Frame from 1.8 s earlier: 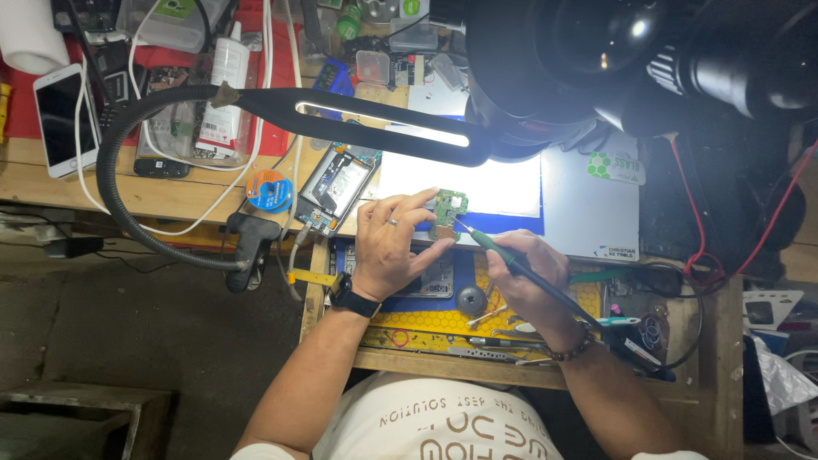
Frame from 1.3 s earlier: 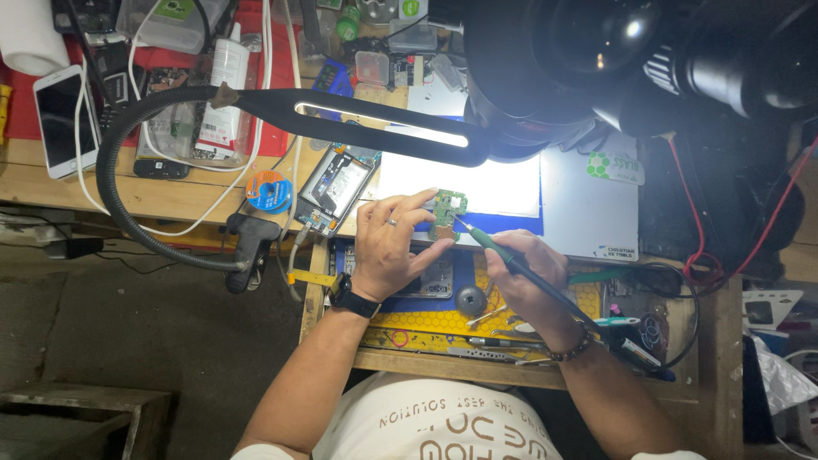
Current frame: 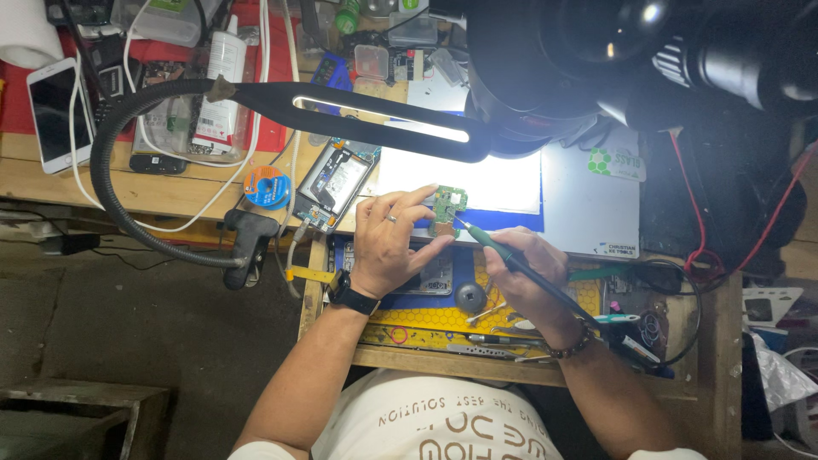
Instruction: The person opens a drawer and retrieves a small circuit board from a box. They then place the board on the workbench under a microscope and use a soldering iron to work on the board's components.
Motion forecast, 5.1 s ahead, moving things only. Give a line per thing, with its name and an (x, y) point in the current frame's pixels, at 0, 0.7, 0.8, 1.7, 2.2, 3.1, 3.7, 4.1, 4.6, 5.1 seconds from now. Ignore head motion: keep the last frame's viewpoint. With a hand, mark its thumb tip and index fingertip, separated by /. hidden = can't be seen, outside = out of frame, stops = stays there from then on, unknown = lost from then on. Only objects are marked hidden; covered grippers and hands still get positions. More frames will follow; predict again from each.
green and black soldering iron: (518, 262) (516, 261) (515, 261) (514, 260) (516, 261) (590, 252) (803, 32) (685, 21) (684, 4) (677, 79)
right hand: (486, 247)/(496, 236) (486, 247)/(495, 234) (486, 248)/(496, 235) (485, 248)/(495, 234) (489, 247)/(497, 236) (555, 230)/(561, 219) outside (647, 26)/(656, 17) (654, 7)/(661, 1) (680, 13)/(685, 7)

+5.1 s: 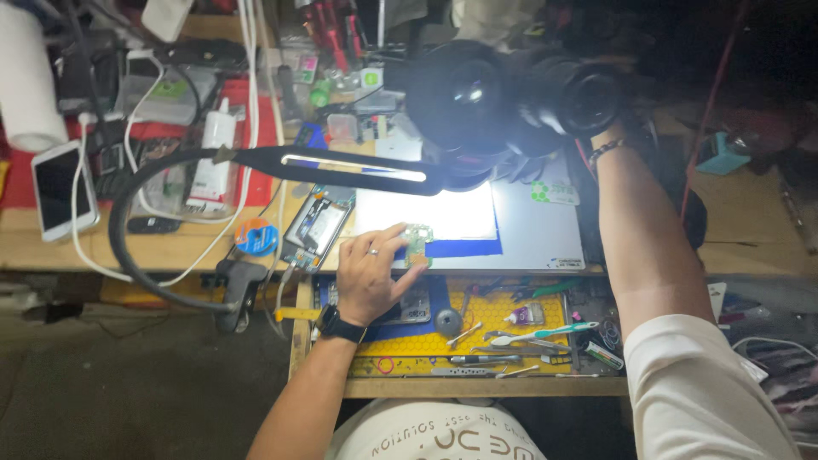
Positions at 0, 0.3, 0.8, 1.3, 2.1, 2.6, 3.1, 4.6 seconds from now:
green and black soldering iron: (585, 123) (587, 163) (593, 244) (488, 251) (483, 254) (482, 255) (480, 257) (498, 254)
right hand: (581, 74)/(584, 69) (629, 65)/(633, 62) (580, 228)/(579, 229) (462, 245)/(463, 237) (455, 248)/(458, 238) (453, 248)/(456, 238) (450, 250)/(455, 239) (469, 242)/(474, 231)

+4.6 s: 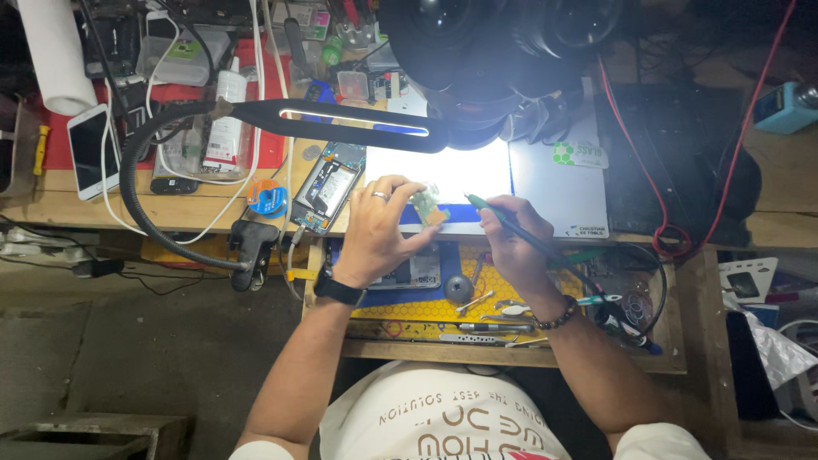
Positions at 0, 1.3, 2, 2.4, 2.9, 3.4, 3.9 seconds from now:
green and black soldering iron: (514, 226) (497, 236) (495, 235) (494, 236) (491, 239) (481, 246) (478, 246)
right hand: (483, 213)/(489, 202) (469, 223)/(470, 211) (466, 221)/(469, 210) (465, 221)/(468, 212) (463, 223)/(468, 213) (457, 233)/(462, 219) (454, 234)/(461, 220)

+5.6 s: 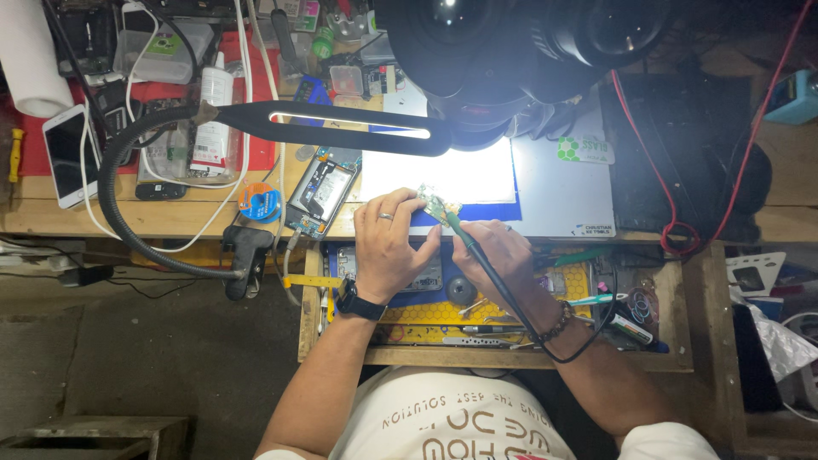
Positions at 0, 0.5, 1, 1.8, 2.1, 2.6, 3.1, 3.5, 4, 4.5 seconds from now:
green and black soldering iron: (478, 254) (477, 255) (476, 255) (507, 240) (497, 238) (488, 241) stops
left hand: (437, 229)/(422, 203) (437, 230)/(422, 204) (437, 229)/(422, 204) (427, 210)/(428, 181) (427, 212)/(415, 182) stops
right hand: (454, 241)/(462, 225) (452, 242)/(461, 227) (452, 242)/(461, 227) (474, 222)/(485, 206) (471, 224)/(476, 208) (462, 230)/(467, 217) stops

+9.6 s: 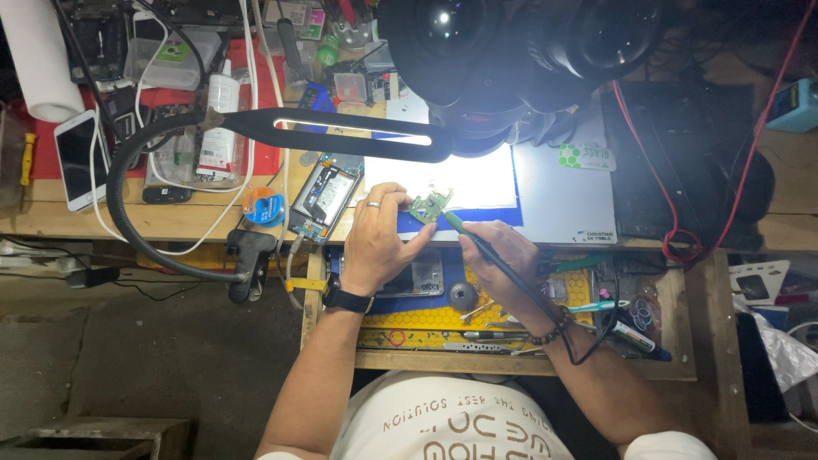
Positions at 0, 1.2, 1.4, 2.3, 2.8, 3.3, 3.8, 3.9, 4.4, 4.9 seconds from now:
green and black soldering iron: (487, 249) (487, 250) (487, 250) (487, 249) (486, 249) (490, 249) (489, 249) (489, 250) (502, 244) (556, 213)
left hand: (431, 229)/(408, 202) (431, 228)/(408, 201) (432, 228)/(409, 200) (432, 227)/(409, 201) (431, 226)/(410, 201) (430, 226)/(409, 200) (430, 227)/(409, 201) (430, 226)/(409, 201) (433, 225)/(407, 199) (417, 224)/(428, 176)
right hand: (460, 240)/(467, 227) (460, 241)/(469, 229) (460, 242)/(469, 230) (461, 241)/(468, 228) (460, 243)/(467, 229) (461, 241)/(470, 229) (461, 240)/(470, 229) (463, 241)/(471, 228) (477, 231)/(484, 219) (543, 196)/(540, 200)

